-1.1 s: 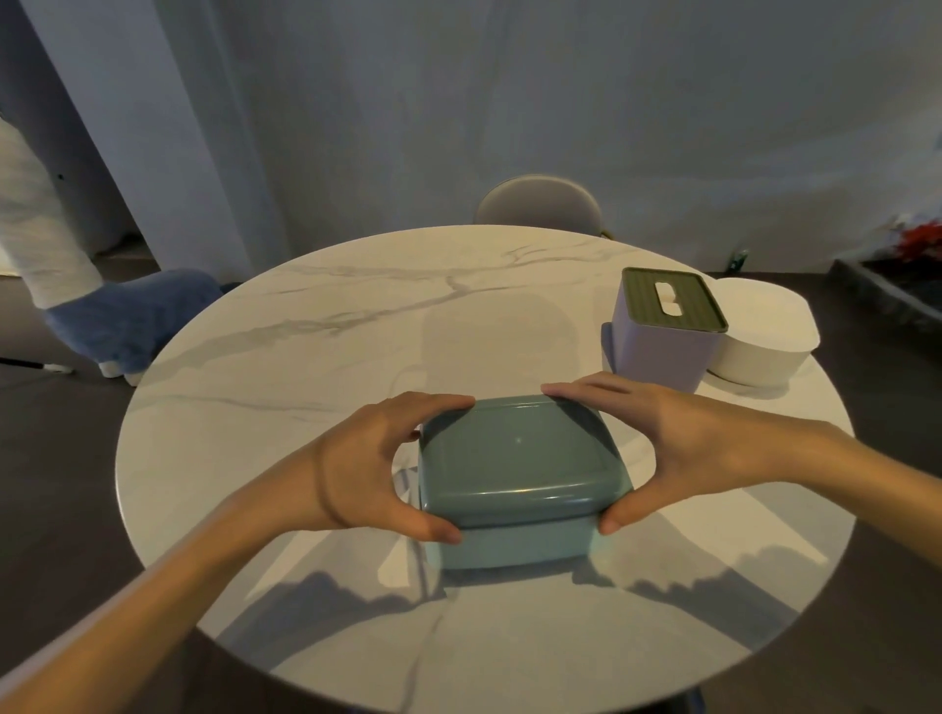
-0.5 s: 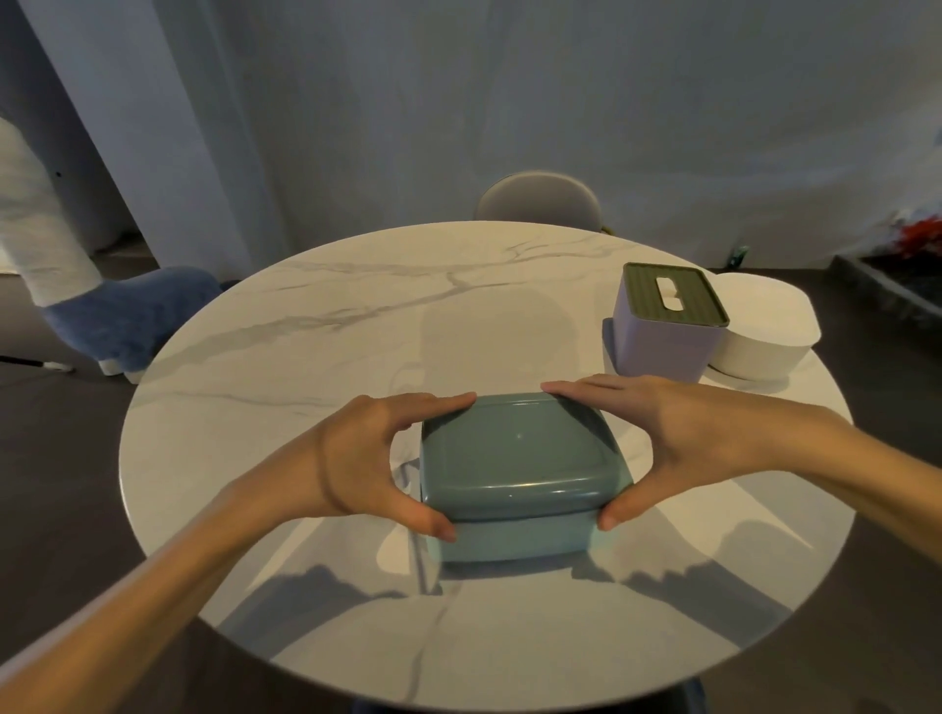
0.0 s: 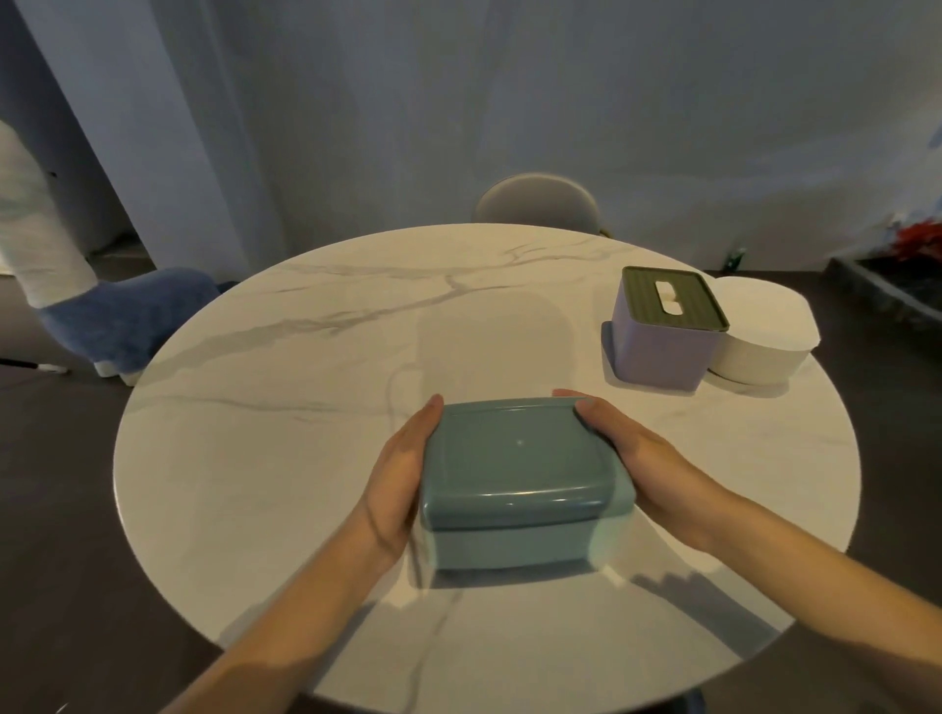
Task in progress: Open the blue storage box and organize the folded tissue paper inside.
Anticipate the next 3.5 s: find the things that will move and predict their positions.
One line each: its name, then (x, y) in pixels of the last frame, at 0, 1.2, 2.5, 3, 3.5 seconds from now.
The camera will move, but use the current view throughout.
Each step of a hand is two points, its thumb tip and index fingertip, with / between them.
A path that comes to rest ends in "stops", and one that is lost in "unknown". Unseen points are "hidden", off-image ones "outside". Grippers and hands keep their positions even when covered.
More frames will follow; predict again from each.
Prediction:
light blue tissue box: (523, 481) (513, 377) (510, 315) stops
purple tissue box with green lid: (667, 328) (667, 328) (592, 321) stops
white rounded tissue box: (764, 330) (764, 330) (764, 330) (740, 322) (721, 304)
left hand: (441, 400)/(476, 423) (438, 366)/(467, 380) (522, 337)/(497, 299) stops
right hand: (578, 402)/(545, 399) (605, 389)/(577, 324) (597, 299)/(594, 286) (668, 346)/(710, 324) (747, 279)/(742, 298)

